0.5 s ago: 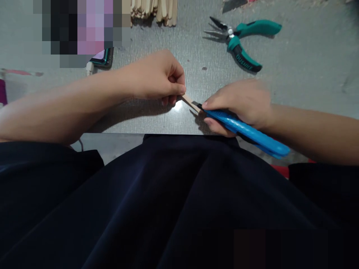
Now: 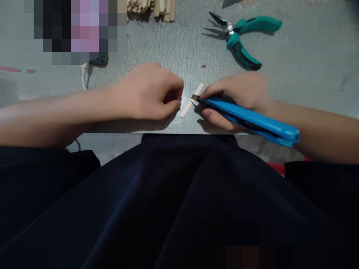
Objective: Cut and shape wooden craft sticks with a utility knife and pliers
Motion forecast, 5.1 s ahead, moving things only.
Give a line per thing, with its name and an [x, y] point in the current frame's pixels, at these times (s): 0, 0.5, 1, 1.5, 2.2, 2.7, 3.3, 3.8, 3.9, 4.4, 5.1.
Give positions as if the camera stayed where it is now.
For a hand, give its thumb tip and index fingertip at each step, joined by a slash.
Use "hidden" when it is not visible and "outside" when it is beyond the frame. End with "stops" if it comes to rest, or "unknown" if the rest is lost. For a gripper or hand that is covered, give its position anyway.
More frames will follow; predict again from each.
blue utility knife: [246, 119] [256, 111] [259, 109] [260, 109] [260, 112] [254, 113] [263, 104] [262, 103] [264, 100] [264, 102] [260, 116]
left hand: [179, 105]/[174, 108] [192, 118]/[203, 97] [194, 118]/[203, 98] [190, 118]/[200, 96] [188, 117]/[208, 93] [187, 116]/[210, 88] [187, 117]/[205, 92] [186, 116]/[209, 90] [187, 116]/[209, 92] [189, 115]/[211, 92] [189, 114]/[209, 89]
right hand: [204, 114]/[198, 102] [206, 111]/[203, 102] [207, 109]/[201, 103] [207, 109]/[202, 103] [207, 111]/[201, 108] [207, 114]/[199, 107] [207, 110]/[205, 103] [208, 112]/[202, 108] [205, 109]/[195, 109] [203, 110]/[193, 109] [200, 117]/[196, 112]

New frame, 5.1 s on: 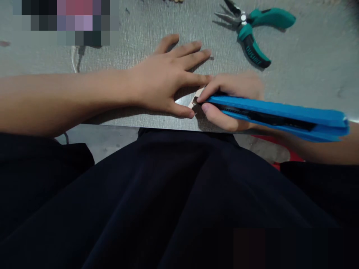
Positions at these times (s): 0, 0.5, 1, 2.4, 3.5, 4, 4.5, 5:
blue utility knife: [270, 115] [270, 113] [273, 106] [272, 109] [272, 103] [280, 98] [263, 105] [260, 102]
left hand: [191, 110]/[213, 85] [190, 110]/[213, 87] [192, 114]/[215, 84] [194, 117]/[202, 92] [194, 121]/[209, 93] [191, 122]/[204, 90] [182, 31]/[174, 24] outside
right hand: [205, 114]/[201, 107] [204, 110]/[197, 107] [201, 109]/[195, 110] [207, 108]/[199, 110] [201, 107]/[193, 112] [212, 94]/[205, 96] [213, 99]/[206, 99] [211, 98]/[204, 98]

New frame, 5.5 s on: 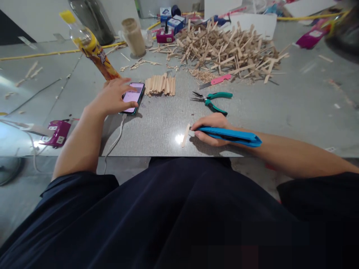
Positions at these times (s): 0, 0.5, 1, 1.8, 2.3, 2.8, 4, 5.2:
blue utility knife: [227, 135] [225, 135] [226, 134] [226, 134] [232, 110] [219, 100] [195, 127] [194, 127]
wooden craft stick: [186, 135] [186, 135] [186, 135] [186, 135] [187, 136] [186, 122] [180, 125] [180, 125]
left hand: [141, 101]/[136, 91] [136, 102]/[133, 89] [138, 103]/[135, 90] [145, 103]/[141, 85] [178, 132]/[189, 136] [179, 125]/[179, 124] [175, 126]/[173, 130] [177, 127]/[171, 133]
right hand: [196, 134]/[193, 135] [195, 133]/[192, 134] [195, 135]/[192, 134] [194, 134]/[193, 132] [205, 104]/[199, 103] [211, 126]/[207, 90] [187, 129]/[197, 131] [186, 129]/[197, 128]

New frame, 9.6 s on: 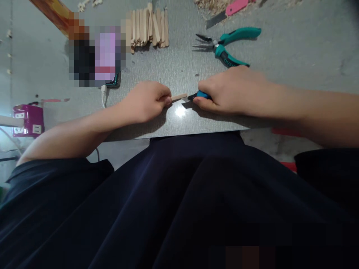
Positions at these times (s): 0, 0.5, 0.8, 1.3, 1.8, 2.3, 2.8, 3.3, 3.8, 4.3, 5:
blue utility knife: [203, 95] [196, 98] [196, 97] [196, 98] [196, 97] [197, 97] [199, 97] [209, 79] [218, 65] [211, 81] [213, 112]
wooden craft stick: [178, 98] [180, 98] [180, 98] [180, 99] [181, 97] [182, 97] [182, 98] [179, 86] [185, 96] [182, 90] [183, 88]
left hand: [169, 100]/[167, 109] [172, 101]/[169, 110] [171, 102]/[168, 110] [172, 101]/[167, 110] [172, 102]/[169, 109] [170, 103]/[169, 110] [171, 104]/[168, 112] [175, 96]/[173, 103] [193, 113]/[177, 106] [192, 107]/[182, 76] [193, 104]/[186, 70]
right hand: [191, 102]/[204, 101] [186, 104]/[198, 103] [186, 103]/[199, 103] [185, 104]/[195, 103] [186, 105]/[198, 105] [183, 109]/[213, 103] [186, 111]/[213, 103] [188, 89]/[213, 87] [174, 88]/[195, 87] [192, 54]/[197, 77] [179, 96]/[188, 102]

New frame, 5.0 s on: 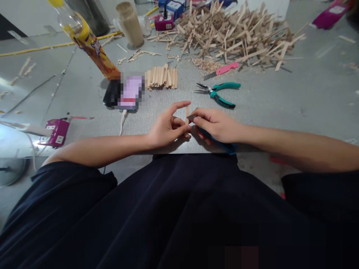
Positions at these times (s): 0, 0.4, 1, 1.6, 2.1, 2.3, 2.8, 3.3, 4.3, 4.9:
blue utility knife: [211, 135] [211, 136] [213, 136] [216, 139] [215, 136] [215, 137] [214, 139] [216, 141] [212, 135] [210, 137]
left hand: [195, 128]/[190, 104] [195, 132]/[190, 105] [194, 133]/[191, 105] [194, 132]/[193, 107] [188, 123]/[186, 99] [189, 123]/[189, 102] [189, 126]/[189, 105] [187, 129]/[190, 110] [186, 125]/[185, 107] [188, 125]/[186, 108]
right hand: [184, 121]/[191, 127] [186, 122]/[191, 127] [192, 124]/[191, 127] [192, 126]/[192, 130] [188, 121]/[191, 124] [191, 120]/[192, 123] [186, 122]/[192, 126] [191, 123]/[190, 129] [181, 119]/[190, 126] [185, 120]/[189, 125]

